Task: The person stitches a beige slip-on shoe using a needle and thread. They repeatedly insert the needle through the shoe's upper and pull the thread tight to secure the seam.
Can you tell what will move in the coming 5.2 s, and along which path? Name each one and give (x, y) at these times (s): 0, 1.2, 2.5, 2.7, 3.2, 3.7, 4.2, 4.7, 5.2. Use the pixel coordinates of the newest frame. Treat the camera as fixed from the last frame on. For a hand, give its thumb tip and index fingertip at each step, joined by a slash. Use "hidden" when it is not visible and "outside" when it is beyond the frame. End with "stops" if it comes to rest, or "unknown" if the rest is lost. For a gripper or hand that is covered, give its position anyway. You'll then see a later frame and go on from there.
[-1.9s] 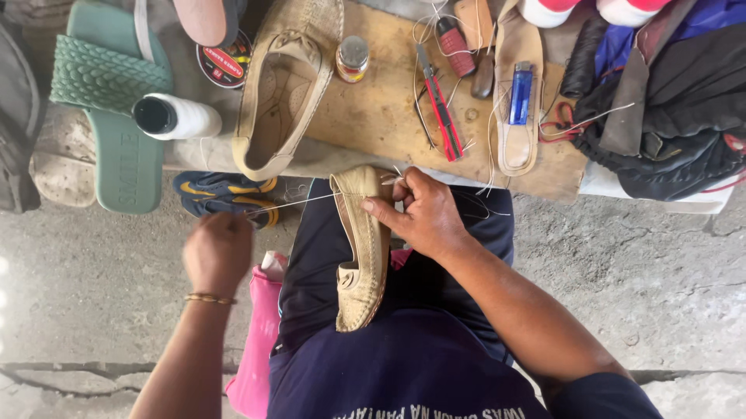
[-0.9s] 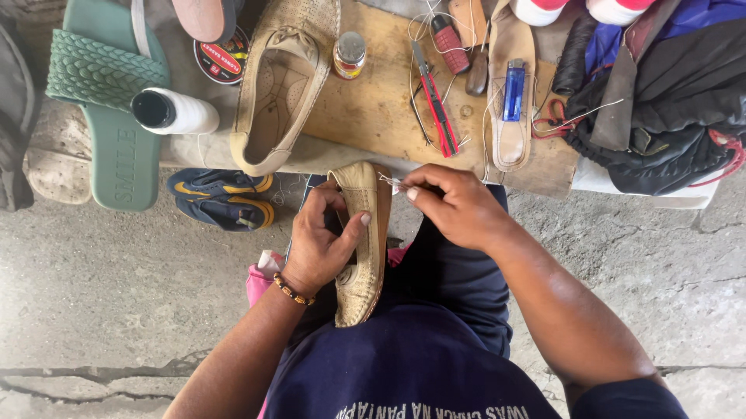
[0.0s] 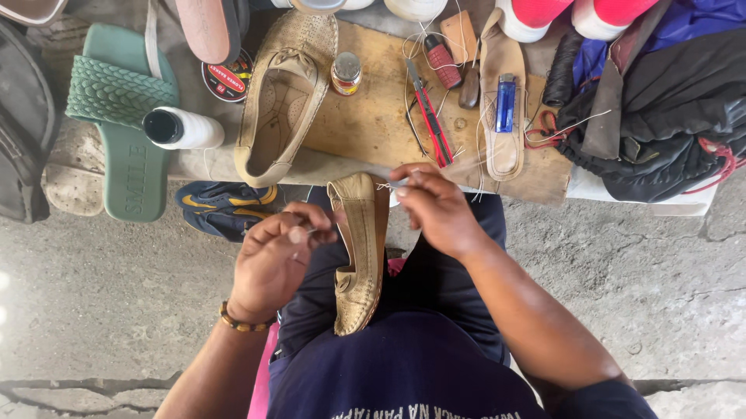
wooden-handled stitching awl: (402, 183) (459, 198) (409, 211) (408, 210) (404, 203) (386, 198) stops
white thread: (382, 186) (393, 187) (385, 194) (385, 194) (385, 194) (385, 194) (385, 194) (385, 194) (313, 204)
left hand: (303, 232)/(295, 256) (341, 215)/(337, 210) (369, 224)/(364, 212) (368, 225)/(364, 214) (366, 222)/(363, 210) (363, 220)/(366, 202) (351, 226)/(355, 196) (357, 228)/(355, 203) (314, 236)/(303, 200)
right hand: (402, 193)/(408, 205) (427, 167)/(433, 161) (416, 225)/(401, 202) (416, 221)/(401, 201) (423, 213)/(399, 200) (411, 203)/(385, 197) (404, 201)/(377, 197) (394, 199)/(372, 200) (404, 202)/(381, 194)

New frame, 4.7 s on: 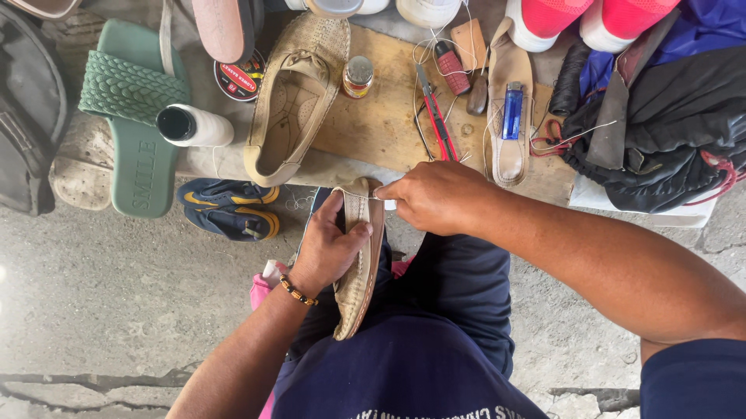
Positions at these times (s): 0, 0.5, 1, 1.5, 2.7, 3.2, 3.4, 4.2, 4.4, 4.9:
wooden-handled stitching awl: (382, 199) (386, 200) (391, 198) (384, 198) (400, 194) (413, 195) (449, 220) (404, 201) stops
white thread: (357, 196) (320, 204) (346, 200) (356, 196) (322, 213) (321, 216) (335, 210) (386, 196) stops
left hand: (362, 229)/(360, 205) (319, 236)/(309, 200) (324, 215)/(333, 208) (354, 216)/(369, 187) (288, 225)/(283, 235) (301, 225)/(289, 205) (344, 222)/(321, 193) (374, 230)/(351, 196) (376, 230)/(354, 198) (372, 225)/(354, 198)
right hand: (401, 202)/(378, 202) (410, 205)/(387, 196) (405, 208)/(403, 201) (384, 202)/(398, 203) (366, 214)/(394, 209) (407, 205)/(406, 196) (433, 192)/(422, 187) (405, 207)/(396, 198) (401, 205)/(394, 200) (403, 206)/(399, 210)

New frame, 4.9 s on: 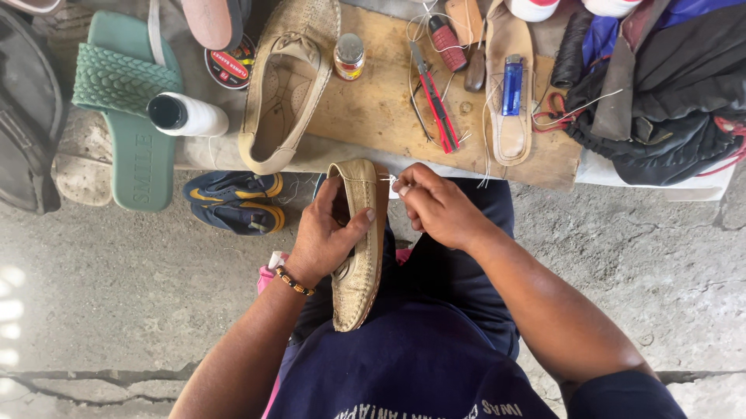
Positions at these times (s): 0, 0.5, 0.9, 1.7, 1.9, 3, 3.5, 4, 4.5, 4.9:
left hand: (371, 210)/(353, 184) (372, 211)/(356, 197) (373, 208)/(356, 206) stops
right hand: (402, 190)/(399, 194) (406, 189)/(400, 184) (405, 192)/(401, 188) (406, 185)/(397, 179) (410, 182)/(399, 176) (411, 188)/(402, 183) (406, 199)/(398, 194) (409, 198)/(402, 195) (413, 202)/(405, 194) (407, 192)/(400, 189)

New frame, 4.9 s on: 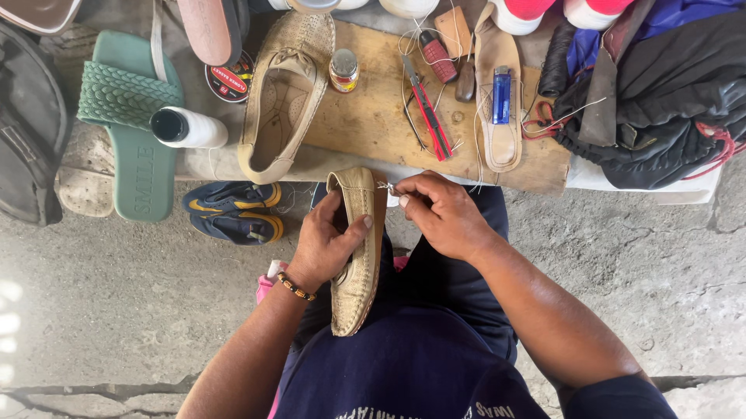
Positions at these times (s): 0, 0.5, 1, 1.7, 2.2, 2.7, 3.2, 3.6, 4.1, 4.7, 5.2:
wooden-handled stitching awl: (401, 193) (402, 194) (404, 199) (413, 205) (407, 184) (436, 229) (408, 208) (390, 196) (460, 242) (406, 215) (399, 210)
white thread: (386, 186) (386, 187) (388, 193) (391, 196) (384, 146) (393, 192) (361, 190) (334, 203) (370, 195) stops
left hand: (371, 217)/(351, 218) (369, 218)/(350, 218) (370, 218)/(351, 216) (372, 215)/(353, 213) (371, 216)/(352, 213) (370, 213)/(348, 214) (337, 201)/(316, 218) (302, 211)/(290, 228) (366, 222)/(358, 211) (362, 220)/(354, 203) (361, 219)/(356, 202)
right hand: (403, 199)/(395, 195) (405, 199)/(395, 194) (411, 203)/(402, 198) (411, 210)/(399, 208) (404, 189)/(393, 164) (427, 184)/(432, 211) (370, 207)/(403, 197) (369, 206)/(393, 200) (433, 204)/(431, 193) (408, 231)/(393, 200) (409, 222)/(390, 200)

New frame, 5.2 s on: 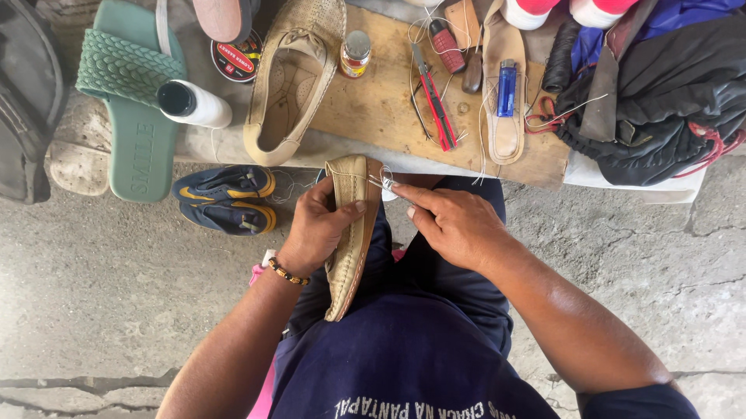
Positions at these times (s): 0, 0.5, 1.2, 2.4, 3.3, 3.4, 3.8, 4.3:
wooden-handled stitching awl: (403, 196) (398, 187) (381, 183) (380, 184) (454, 184) (425, 169) (385, 179) (389, 188)
white thread: (382, 177) (382, 177) (382, 177) (352, 177) (410, 160) (405, 160) (310, 203) (364, 176)
left hand: (364, 205)/(359, 188) (367, 201)/(360, 196) (367, 196)/(361, 189) (340, 189)/(352, 177) (354, 194)/(352, 167) (352, 192)/(351, 172) (255, 227)/(258, 219) (361, 193)/(336, 178)
right hand: (414, 207)/(394, 185) (416, 198)/(396, 187) (410, 192)/(380, 181) (377, 193)/(395, 188) (449, 139)/(454, 159) (390, 171)/(407, 179) (353, 208)/(382, 196) (384, 195)/(384, 196)

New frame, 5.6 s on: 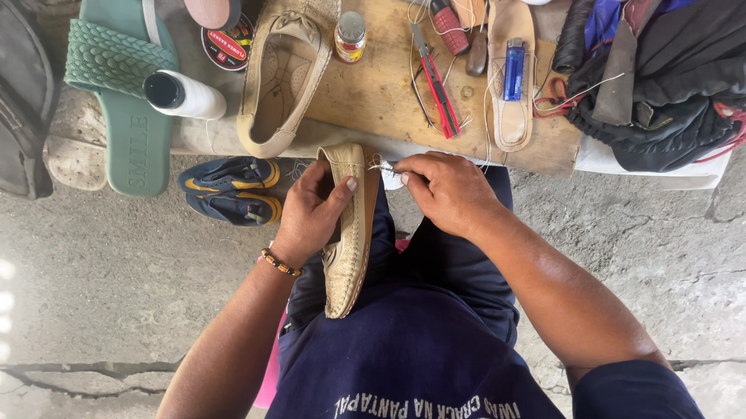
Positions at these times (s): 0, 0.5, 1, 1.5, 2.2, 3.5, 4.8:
white thread: (380, 168) (379, 169) (379, 168) (376, 173) (386, 169) (389, 154) (388, 156)
right hand: (404, 176)/(394, 171) (400, 174)/(389, 169) (404, 176)/(393, 171) (399, 181)/(388, 175) (418, 176)/(417, 179) (403, 180)/(393, 172) (400, 182)/(391, 176)

